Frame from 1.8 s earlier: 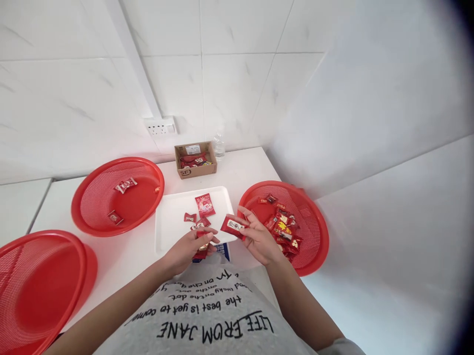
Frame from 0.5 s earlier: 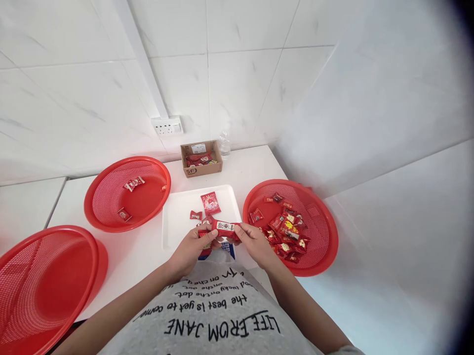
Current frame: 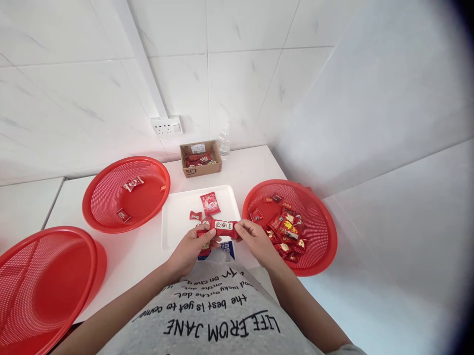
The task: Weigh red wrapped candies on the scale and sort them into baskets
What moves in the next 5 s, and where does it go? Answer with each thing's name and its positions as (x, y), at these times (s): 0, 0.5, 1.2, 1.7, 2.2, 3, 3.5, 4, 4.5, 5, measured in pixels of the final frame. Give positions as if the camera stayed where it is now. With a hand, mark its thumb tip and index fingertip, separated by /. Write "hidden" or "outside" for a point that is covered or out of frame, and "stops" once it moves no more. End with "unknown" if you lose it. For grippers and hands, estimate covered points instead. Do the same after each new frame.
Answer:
red candy with white rectangular label: (224, 227) (221, 229) (224, 233) (228, 230) (230, 238) (231, 242) (287, 220) hidden hidden hidden
red and gold wrapped candies: (205, 248) (211, 252) (207, 245) (208, 243) (216, 250) (215, 251) hidden hidden hidden hidden
left hand: (217, 228)/(217, 234) (222, 234)/(224, 241) (217, 227)/(219, 236) (209, 222)/(217, 228) (223, 260)/(220, 228) (224, 249)/(222, 251) (217, 246)/(217, 244) stops
right hand: (236, 223)/(236, 235) (229, 225)/(227, 230) (231, 226)/(230, 232) (230, 233)/(224, 224) (221, 247)/(224, 241) (220, 248)/(223, 245) (275, 221)/(278, 214) (266, 239)/(265, 221) unknown

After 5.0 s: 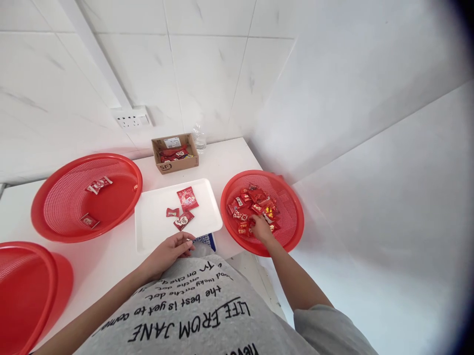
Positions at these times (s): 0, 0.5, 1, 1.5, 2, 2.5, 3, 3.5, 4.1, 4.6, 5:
small orange-red candy with yellow lettering: hidden hidden (202, 228) (198, 229) (200, 232) (199, 232) (191, 228) (164, 219) (164, 206) stops
handful of dark red candies: hidden (255, 218) (208, 228) (214, 227) (213, 231) (214, 231) (235, 214) (264, 204) hidden hidden hidden
left hand: (194, 241)/(196, 240) (196, 239)/(197, 239) (201, 228)/(197, 237) (192, 227)/(191, 235) (193, 228)/(194, 236) (191, 225)/(195, 233) (187, 224)/(187, 228) (165, 217)/(166, 217) (168, 222)/(167, 214) (171, 222)/(171, 217) (170, 230)/(172, 225)
right hand: (251, 225)/(248, 217) (252, 209)/(251, 209) (206, 218)/(199, 218) (212, 219)/(204, 216) (205, 229)/(203, 227) (206, 231)/(207, 228) (228, 213)/(227, 211) (258, 204)/(260, 199) (239, 222)/(235, 220) (254, 208)/(267, 200) (257, 211)/(262, 203)

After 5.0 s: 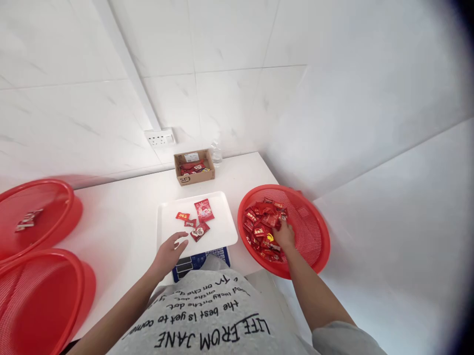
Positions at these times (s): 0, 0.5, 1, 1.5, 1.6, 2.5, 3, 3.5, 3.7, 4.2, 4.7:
dark red candy with round white label: (199, 231) (199, 231) (199, 231) (199, 231) (199, 231) (199, 231) (199, 231) (197, 233) (197, 236) (173, 250) (118, 226)
red plastic mesh basket: (36, 308) (36, 308) (87, 256) (79, 245) (79, 245) (95, 252) stops
left hand: (188, 239)/(190, 235) (115, 266)/(97, 253) (149, 259)/(150, 251) (137, 253)/(139, 244) (137, 253)/(140, 244) unknown
right hand: (274, 228)/(279, 219) (277, 225)/(277, 227) (262, 233)/(263, 233) (246, 245)/(247, 239) (228, 245)/(228, 238) (198, 299)/(197, 298) (206, 270)/(209, 277) (198, 232)/(200, 222) (198, 235)/(199, 226) (177, 246)/(180, 242) (190, 230)/(186, 225)

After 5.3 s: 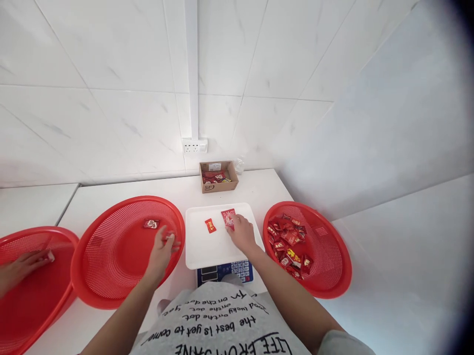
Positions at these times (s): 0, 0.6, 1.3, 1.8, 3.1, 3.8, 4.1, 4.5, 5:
small orange-red candy with yellow lettering: (210, 226) (212, 233) (216, 247) (218, 269) (222, 286) (223, 285) hidden hidden hidden
large pink-red candy packet: (229, 218) (233, 236) (235, 262) (238, 260) (240, 263) (240, 261) (240, 261) (238, 259) (238, 256)
small dark red candy: (167, 238) (158, 253) stops
left hand: (176, 234)/(171, 227) (207, 229)/(216, 227) (227, 251)/(225, 252) (224, 255)/(224, 259) (231, 261)/(238, 266) (231, 261)/(237, 267) (232, 261)/(238, 267) (230, 259)/(236, 265) (227, 257)/(235, 263)
right hand: (228, 227)/(229, 218) (236, 236)/(239, 223) (238, 255)/(232, 246) (247, 256)/(251, 266) (243, 258)/(243, 264) (247, 260)/(246, 272) (246, 260)/(246, 270) (247, 255)/(247, 273) (242, 257)/(245, 273)

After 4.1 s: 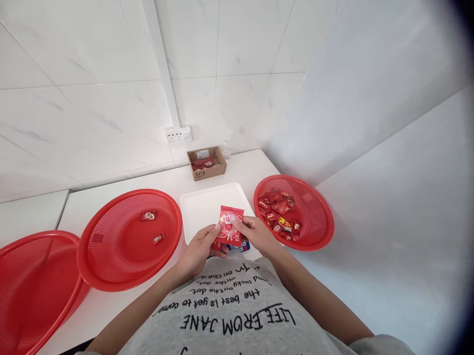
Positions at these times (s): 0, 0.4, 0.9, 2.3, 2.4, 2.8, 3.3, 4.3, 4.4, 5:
large pink-red candy packet: (230, 226) (228, 225) (228, 224) (220, 222) (220, 221) (219, 221) (222, 220) stops
left hand: (221, 225)/(228, 231) (219, 224)/(226, 230) (216, 223)/(226, 229) (223, 225)/(227, 231) (222, 225)/(226, 233) (216, 220)/(224, 227) (210, 216)/(220, 221) (216, 218)/(226, 222) (218, 219)/(228, 224) (222, 221)/(231, 229)
right hand: (232, 221)/(235, 232) (233, 218)/(236, 234) (229, 221)/(235, 235) (224, 235)/(229, 243) (223, 234)/(229, 243) (222, 229)/(228, 241) (226, 229)/(232, 239) (230, 228)/(236, 238) stops

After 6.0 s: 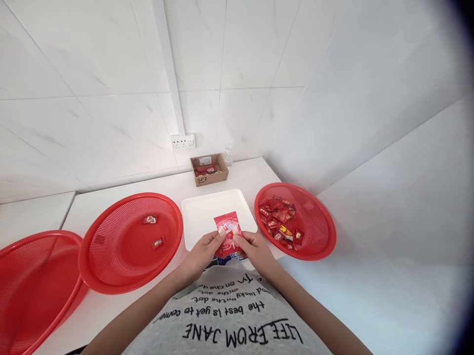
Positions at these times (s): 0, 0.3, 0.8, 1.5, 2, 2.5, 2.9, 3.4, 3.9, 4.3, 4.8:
small orange-red candy with yellow lettering: hidden hidden (196, 242) (219, 252) (193, 235) (152, 230) stops
large pink-red candy packet: (228, 233) (220, 236) (224, 233) (221, 220) stops
left hand: (226, 231)/(232, 242) (225, 231)/(231, 242) (202, 232)/(203, 229) (222, 249)/(215, 230) (192, 236)/(193, 226) (194, 238)/(195, 240) (211, 242)/(212, 245) (227, 237)/(226, 239) (233, 230)/(232, 232) (238, 226)/(237, 228) (238, 229)/(237, 229)
right hand: (232, 235)/(238, 249) (223, 240)/(228, 254) (225, 232)/(227, 245) (218, 244)/(222, 252) (223, 246)/(223, 252) (241, 239)/(240, 244) (273, 225)/(268, 227) (281, 209)/(286, 201) (288, 228)/(276, 219) (291, 231)/(282, 225) (271, 212)/(266, 205)

